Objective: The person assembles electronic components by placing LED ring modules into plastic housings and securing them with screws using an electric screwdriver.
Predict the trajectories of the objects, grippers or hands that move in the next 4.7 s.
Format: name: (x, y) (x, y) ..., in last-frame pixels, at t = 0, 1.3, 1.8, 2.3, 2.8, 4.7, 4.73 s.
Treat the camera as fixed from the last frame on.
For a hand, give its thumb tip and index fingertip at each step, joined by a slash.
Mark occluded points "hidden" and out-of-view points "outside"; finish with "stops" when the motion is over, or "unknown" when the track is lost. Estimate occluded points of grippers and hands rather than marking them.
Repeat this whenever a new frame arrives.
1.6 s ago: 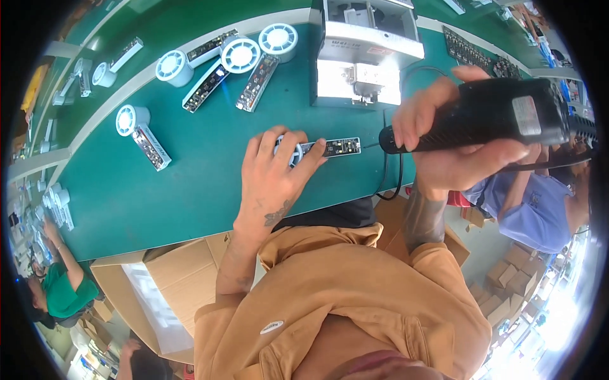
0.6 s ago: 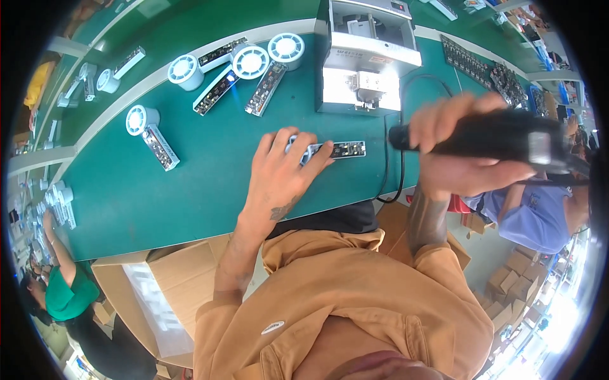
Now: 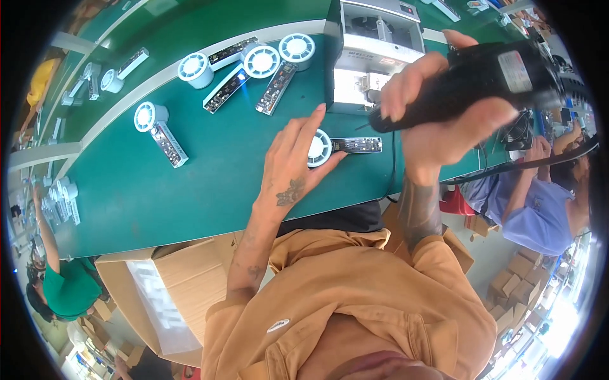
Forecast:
black electric screwdriver: (466, 85) (429, 85) (424, 88) (503, 92) (463, 97) (469, 155) (474, 158)
light blue handheld fan with exposed circuit board: (338, 146) (333, 153) (325, 154) (338, 153) (332, 157) (315, 173) (314, 175)
left hand: (335, 156)/(321, 107) (336, 160)/(319, 112) (335, 162)/(328, 129) (332, 161)/(328, 136) (332, 162)/(328, 137) (312, 164)/(302, 139) (304, 166)/(289, 139)
right hand: (518, 120)/(435, 27) (490, 121)/(389, 35) (428, 139)/(357, 60) (553, 159)/(491, 27) (521, 127)/(430, 32) (512, 166)/(468, 118) (514, 162)/(481, 124)

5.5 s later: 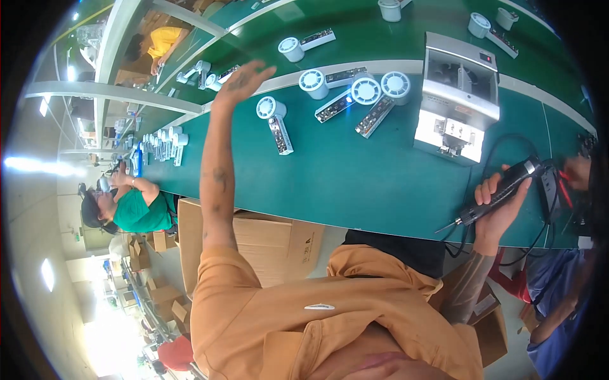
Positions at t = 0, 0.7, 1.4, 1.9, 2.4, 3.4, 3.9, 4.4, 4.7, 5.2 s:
black electric screwdriver: (500, 190) (486, 183) (497, 200) (493, 193) (505, 191) (501, 194) (519, 209) (502, 186) (473, 150) (463, 160)
light blue handheld fan with exposed circuit board: (276, 123) (276, 123) (338, 176) (335, 183) (338, 181) (330, 175) (299, 162) stops
light blue handheld fan with exposed circuit board: hidden hidden hidden (418, 212) (418, 212) (418, 212) (415, 206) (403, 188) (404, 191) (409, 193)
left hand: (276, 71)/(263, 63) (259, 115)/(253, 106) (326, 166)/(305, 155) (322, 189)/(327, 173) (323, 189)/(329, 173) (314, 183)/(329, 167) (397, 232)/(402, 194) (383, 184)/(407, 178) (383, 188)/(407, 175) (387, 189)/(407, 174)
right hand: (529, 181)/(503, 166) (512, 170)/(484, 159) (529, 188)/(503, 171) (525, 181)/(498, 165) (527, 183)/(500, 166) (531, 187)/(502, 164) (563, 218)/(535, 172) (565, 249)/(502, 103) (558, 196)/(453, 72) (540, 227)/(437, 99)

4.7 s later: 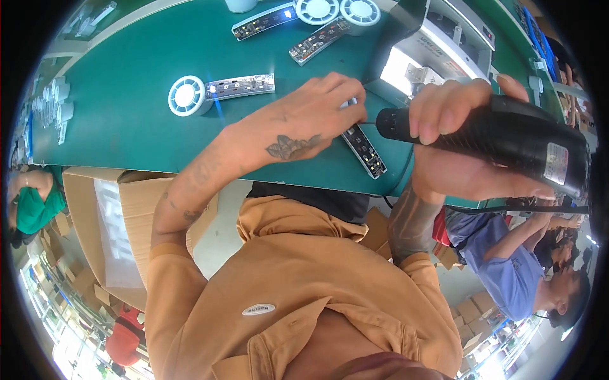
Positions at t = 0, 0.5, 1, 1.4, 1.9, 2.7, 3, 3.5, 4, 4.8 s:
black electric screwdriver: (485, 135) (482, 147) (479, 131) (562, 129) (499, 131) (470, 184) (443, 224) (439, 209) (462, 179) (493, 228)
left hand: (325, 128)/(359, 118) (330, 130)/(359, 116) (328, 124)/(358, 114) (328, 135)/(375, 98) (346, 145)/(363, 85) (344, 142)/(367, 96) (349, 141)/(375, 97) (350, 141)/(374, 96) (347, 145)/(374, 97) (461, 31)/(461, 23)
right hand: (545, 215)/(513, 60) (528, 237)/(500, 79) (539, 224)/(494, 63) unknown

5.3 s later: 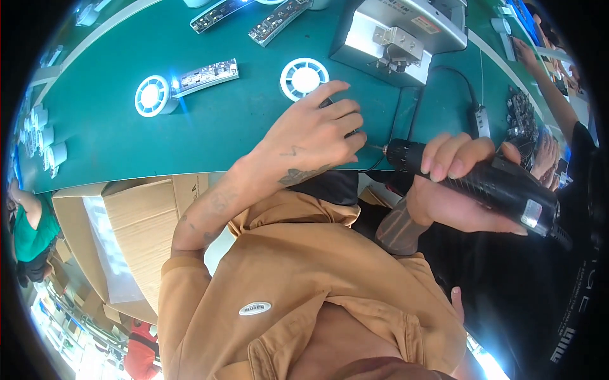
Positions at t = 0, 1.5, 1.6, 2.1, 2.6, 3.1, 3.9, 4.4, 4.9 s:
black electric screwdriver: (476, 180) (480, 207) (483, 209) (491, 228) (474, 207) (469, 205) (461, 232) (462, 263) (416, 251)
light blue handheld fan with exposed circuit board: (321, 100) (310, 103) (312, 102) (317, 102) (322, 78) (320, 103) (322, 101) (324, 107) (324, 107)
left hand: (350, 157)/(358, 140) (350, 151)/(350, 144) (350, 149)/(348, 144) (353, 138)/(360, 133) (378, 130)/(392, 117) (341, 153)/(352, 148) (343, 154)/(355, 147) (315, 178)/(319, 169) outside
right hand: (521, 247)/(523, 144) (496, 266)/(495, 171) (498, 266)/(499, 175) (508, 283)/(535, 213) (504, 263)/(510, 171) (503, 266)/(509, 169) (492, 296)/(499, 193) (491, 318)/(514, 259) (456, 281)/(416, 223)

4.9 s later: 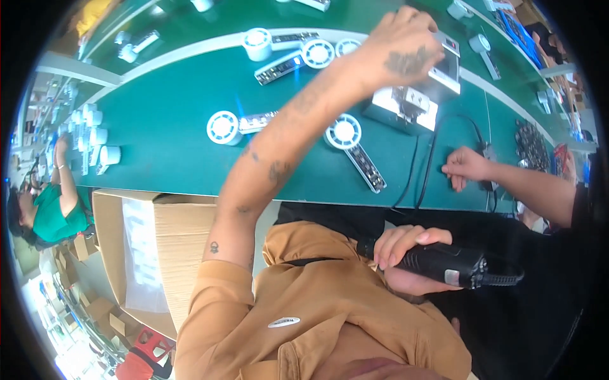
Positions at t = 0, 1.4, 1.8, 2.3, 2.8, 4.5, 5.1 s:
black electric screwdriver: (428, 261) (366, 237) (383, 217) (382, 215) (518, 187) (480, 128) (483, 81)
light blue handheld fan with exposed circuit board: hidden (276, 1) (277, 1) outside (356, 159) (361, 149) (361, 150)
left hand: (418, 41)/(416, 32) (264, 1)/outside (273, 4)/outside outside (347, 161)/(352, 154) (351, 158)/(362, 147) (352, 158)/(362, 147)
right hand: (466, 288)/(426, 236) (342, 247)/(326, 225) (406, 217)/(353, 208) (411, 199)/(362, 197) (549, 226)/(540, 140) (486, 150)/(461, 96) (496, 79)/(448, 68)

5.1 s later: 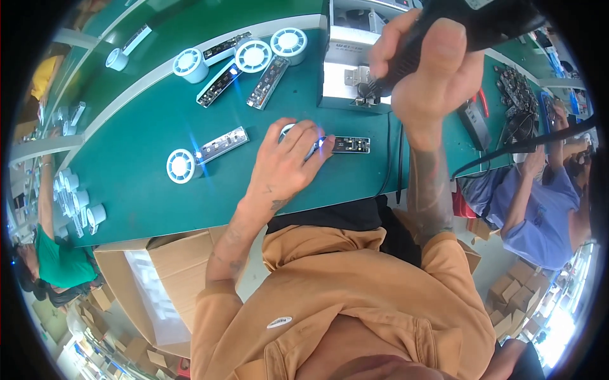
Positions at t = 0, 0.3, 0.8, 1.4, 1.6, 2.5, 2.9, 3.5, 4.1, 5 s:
black electric screwdriver: (447, 43) (472, 112) (460, 128) (464, 149) (460, 154) (432, 38) (433, 70) (407, 60) (398, 62) (444, 42)
left hand: (320, 153)/(327, 140) (321, 153)/(329, 140) (321, 154)/(328, 140) (321, 155)/(328, 140) (321, 156)/(328, 140) (331, 152)/(335, 122) (331, 152)/(321, 102) (330, 153)/(321, 110) (327, 151)/(323, 115) (328, 152)/(325, 108)
right hand: (465, 39)/(398, 33) (502, 140)/(451, 47) (482, 155)/(445, 74) (479, 188)/(455, 83) (473, 201)/(450, 91) (511, 62)/outside (482, 87)/(397, 8) (392, 76)/(367, 57) (389, 88)/(356, 37) (479, 46)/outside

